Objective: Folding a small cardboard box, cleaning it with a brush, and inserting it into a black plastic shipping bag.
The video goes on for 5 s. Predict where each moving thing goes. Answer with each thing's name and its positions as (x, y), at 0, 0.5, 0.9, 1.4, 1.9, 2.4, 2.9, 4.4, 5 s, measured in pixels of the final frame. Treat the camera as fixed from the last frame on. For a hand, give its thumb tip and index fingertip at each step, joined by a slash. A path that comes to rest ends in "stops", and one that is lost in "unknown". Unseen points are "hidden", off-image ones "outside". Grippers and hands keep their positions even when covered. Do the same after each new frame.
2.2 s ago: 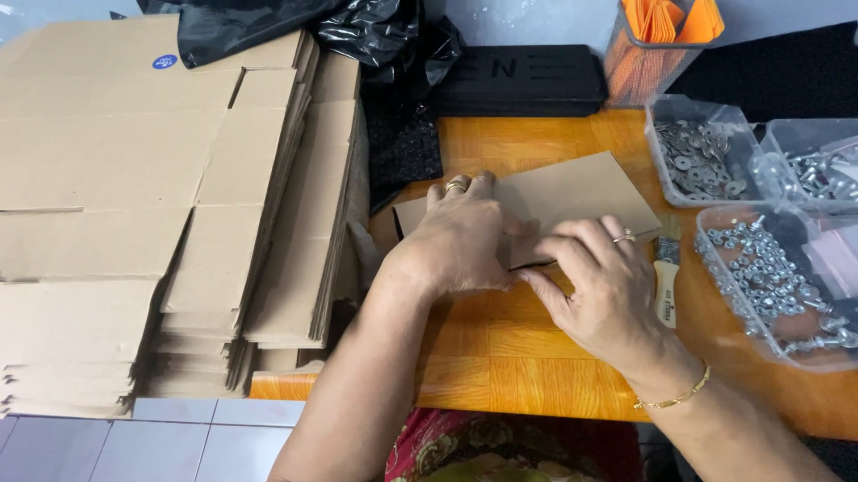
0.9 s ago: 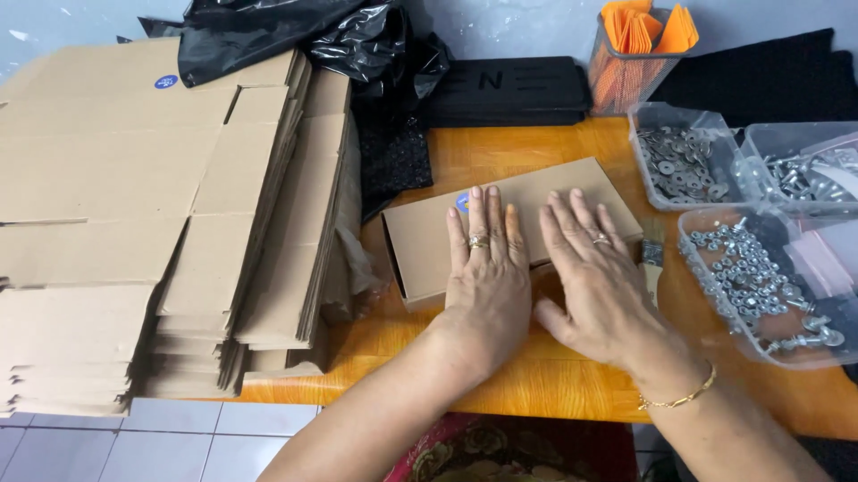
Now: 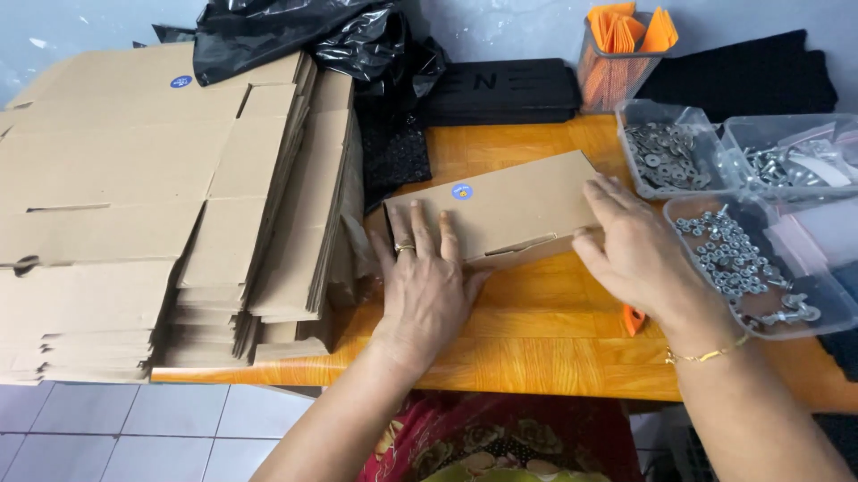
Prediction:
brush with cream and orange handle: (633, 311) (635, 259) (707, 208) (572, 123) (520, 125) (430, 189) (532, 134) (637, 149) (555, 142)
left hand: (488, 280)/(440, 213) (441, 265)/(447, 222) (551, 276)/(520, 170) (545, 248)/(531, 194) (550, 241)/(537, 200) (541, 260)/(541, 242) (539, 261)/(559, 223) (508, 268)/(474, 176) (504, 275)/(470, 169)
right hand: (578, 242)/(582, 187) (641, 307)/(641, 266) (721, 239)/(714, 193) (580, 91)/(578, 104) (516, 101)/(517, 109) (432, 186)/(423, 180) (516, 143)/(520, 127) (636, 96)/(658, 114) (542, 134)/(546, 137)

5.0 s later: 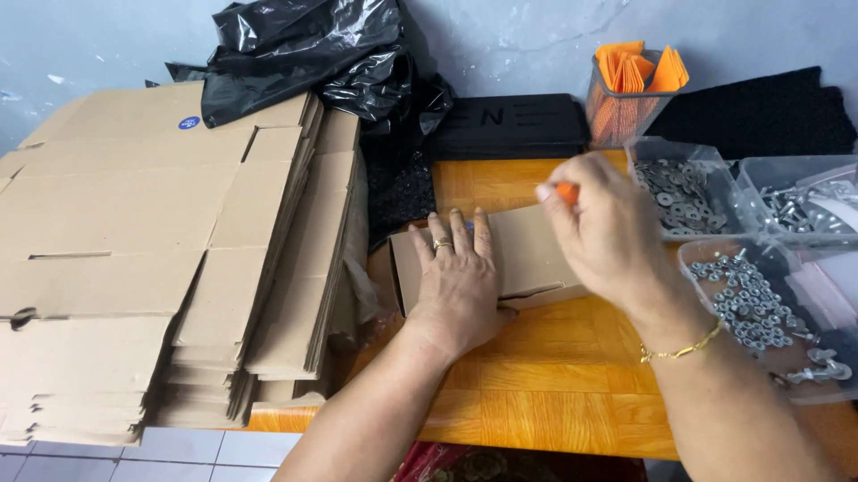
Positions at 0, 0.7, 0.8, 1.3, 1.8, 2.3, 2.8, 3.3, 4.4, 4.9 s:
small brown cardboard box: (513, 258) (510, 260) (510, 260) (511, 260) (513, 262) (513, 263) (544, 277) stops
brush with cream and orange handle: (563, 195) (532, 220) (578, 191) (602, 179) (559, 198) (542, 215) (570, 194) (534, 233) (533, 218) (570, 212)
left hand: (511, 321)/(475, 212) (540, 320)/(461, 186) (532, 330)/(465, 194) (503, 311)/(496, 223) (520, 319)/(475, 198) (521, 320)/(476, 205) (547, 331)/(538, 226) (586, 333)/(510, 173) (531, 238)/(500, 197) (534, 243)/(496, 220)
right hand: (549, 184)/(553, 186) (528, 196)/(519, 211) (555, 174)/(565, 176) (607, 145)/(625, 148) (563, 166)/(564, 175) (542, 185)/(540, 205) (578, 170)/(584, 176) (523, 217)/(519, 229) (536, 201)/(543, 200) (569, 182)/(584, 191)

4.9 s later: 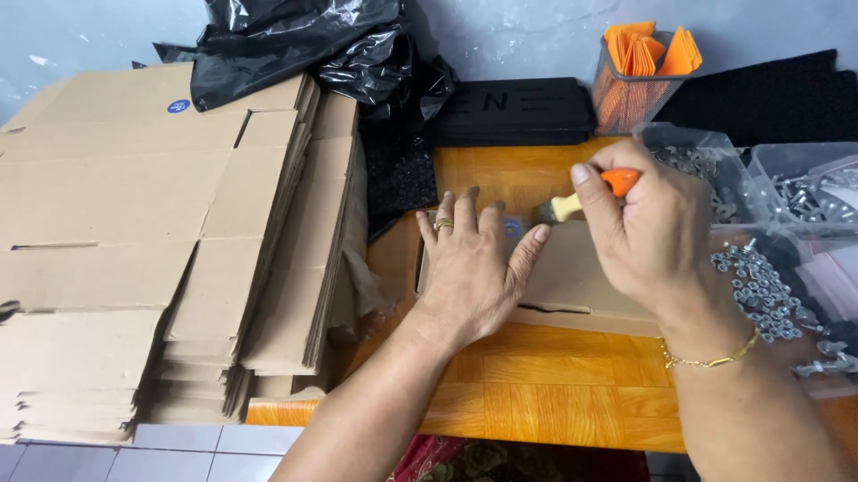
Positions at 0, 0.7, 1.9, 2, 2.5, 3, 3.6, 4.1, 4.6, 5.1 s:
brush with cream and orange handle: (579, 199) (624, 197) (607, 206) (574, 221) (612, 203) (605, 202) (566, 224) (577, 224) (547, 232) (536, 239)
left hand: (540, 232)/(500, 208) (527, 247)/(497, 220) (530, 252)/(497, 217) (533, 251)/(499, 218) (533, 253)/(498, 218) (532, 254)/(497, 218) (534, 258)/(496, 219) (505, 255)/(493, 230) (500, 208)/(492, 215) (499, 196)/(470, 194)
right hand: (579, 168)/(594, 178) (620, 152)/(635, 171) (607, 162)/(617, 176) (568, 190)/(580, 205) (618, 160)/(627, 174) (605, 165)/(620, 179) (566, 193)/(577, 210) (575, 194)/(572, 211) (544, 203)/(542, 219) (530, 218)/(526, 232)

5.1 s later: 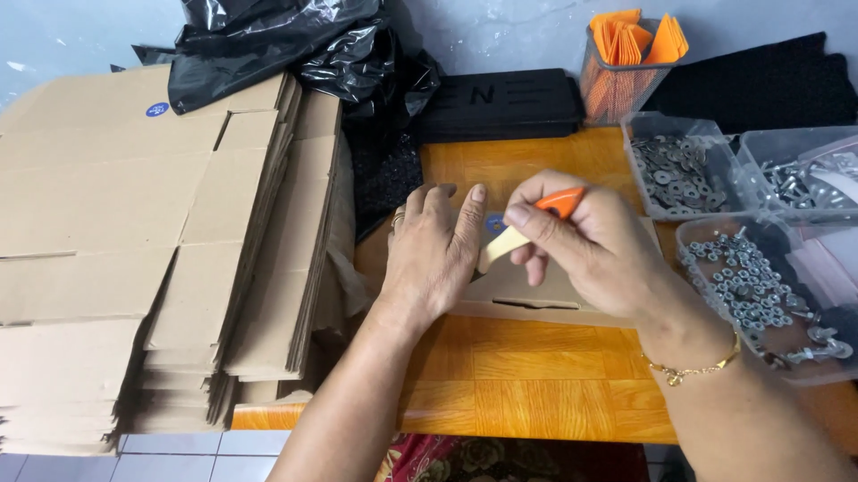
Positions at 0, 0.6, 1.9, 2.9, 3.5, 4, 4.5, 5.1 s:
brush with cream and orange handle: (519, 234) (516, 234) (549, 218) (544, 240) (557, 222) (560, 229) stops
left hand: (481, 192)/(455, 190) (483, 193)/(464, 192) (507, 220)/(472, 219) (501, 210)/(479, 202) (508, 213)/(481, 203) (511, 217)/(482, 212) (510, 216)/(482, 210) (514, 220)/(483, 222)
right hand: (511, 214)/(508, 228) (508, 211)/(505, 229) (542, 193)/(551, 206) (534, 215)/(536, 232) (553, 191)/(552, 206) (555, 200)/(551, 217) (560, 204)/(557, 223) (557, 201)/(559, 218)

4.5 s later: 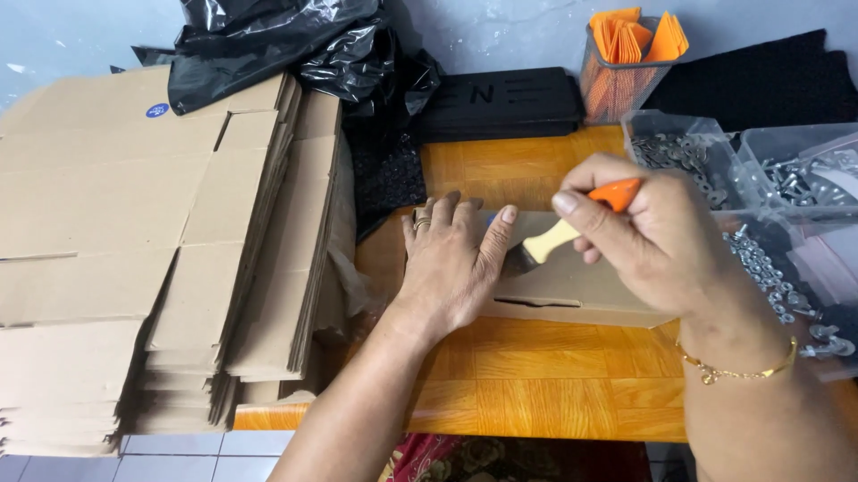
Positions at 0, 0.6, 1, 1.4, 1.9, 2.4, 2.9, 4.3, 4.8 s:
brush with cream and orange handle: (566, 229) (563, 227) (550, 224) (587, 186) (579, 209) (581, 207) (570, 211) (550, 204) (559, 209)
left hand: (510, 215)/(482, 210) (514, 220)/(483, 222) (515, 221)/(483, 224) (516, 223)/(486, 223) (515, 222)/(485, 228) (514, 220)/(485, 225) (516, 219)/(488, 231) (468, 187)/(476, 200) (459, 182)/(475, 209)
right hand: (560, 202)/(558, 222) (557, 200)/(559, 217) (543, 201)/(550, 220) (582, 153)/(597, 163) (577, 175)/(587, 186) (577, 173)/(588, 191) (566, 186)/(563, 198) (551, 179)/(557, 189) (559, 182)/(559, 192)

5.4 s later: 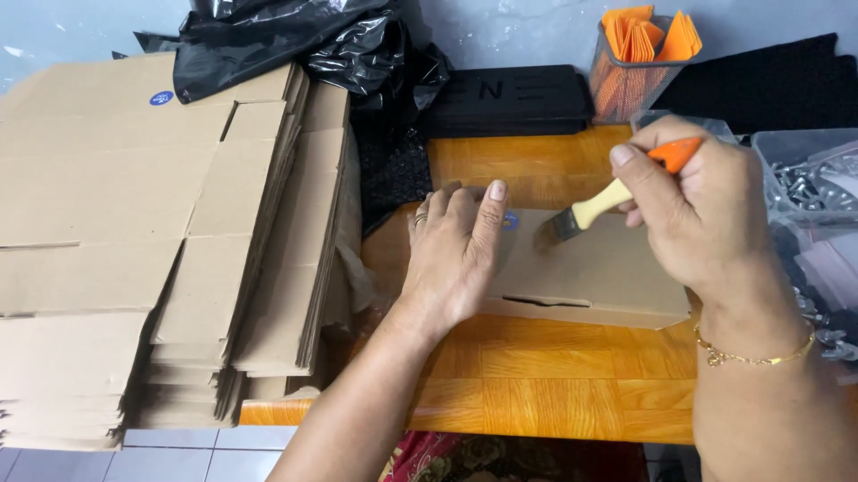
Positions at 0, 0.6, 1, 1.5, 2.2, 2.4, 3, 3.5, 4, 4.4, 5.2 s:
brush with cream and orange handle: (614, 194) (621, 182) (626, 218) (614, 224) (592, 210) (595, 222) (597, 205) (605, 197) (617, 185) (587, 183) (545, 254)
left hand: (498, 191)/(492, 222) (522, 213)/(500, 210) (529, 218)/(501, 234) (528, 218)/(497, 242) (531, 219)/(497, 227) (529, 221)/(494, 237) (520, 209)/(510, 232) (513, 202)/(504, 233) (510, 199)/(506, 233) (505, 198)/(498, 224) (487, 191)/(468, 202)
right hand: (617, 153)/(614, 170) (625, 145)/(637, 149) (623, 174)/(620, 201) (609, 181)/(607, 213) (585, 179)/(583, 194) (591, 187)/(592, 215) (602, 172)/(596, 183) (606, 161)/(604, 176) (619, 146)/(620, 154) (567, 176)/(580, 175) (541, 245)/(531, 245)

